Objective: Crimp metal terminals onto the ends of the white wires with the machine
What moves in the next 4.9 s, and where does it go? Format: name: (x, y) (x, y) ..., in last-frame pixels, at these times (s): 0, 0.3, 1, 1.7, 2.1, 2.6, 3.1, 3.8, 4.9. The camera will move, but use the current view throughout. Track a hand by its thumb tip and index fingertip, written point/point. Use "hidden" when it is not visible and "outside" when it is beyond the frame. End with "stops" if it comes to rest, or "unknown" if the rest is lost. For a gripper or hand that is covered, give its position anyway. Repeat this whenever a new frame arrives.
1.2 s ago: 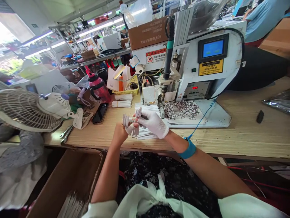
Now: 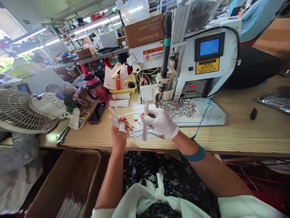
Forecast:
bundle of white wires: (118, 120) (133, 120) (103, 124) (130, 120) (125, 121) (118, 120) (150, 111) (150, 113) (150, 116)
single white wire: hidden hidden (151, 128) (144, 123) (138, 121) hidden hidden hidden hidden
left hand: (121, 116)/(122, 120) (137, 120)/(136, 124) (115, 120)/(115, 123) (133, 121)/(135, 125) (133, 123)/(129, 123) (126, 123)/(125, 124) (150, 113)/(147, 112) (151, 118)/(152, 108) (149, 110)/(152, 112)
right hand: (143, 115)/(143, 118) (141, 119)/(142, 120) (150, 116)/(151, 117) (144, 116)/(142, 113) (136, 125)/(132, 117) (171, 127)/(165, 126) (167, 108)/(163, 105) (168, 115)/(165, 114) (169, 106)/(171, 105)

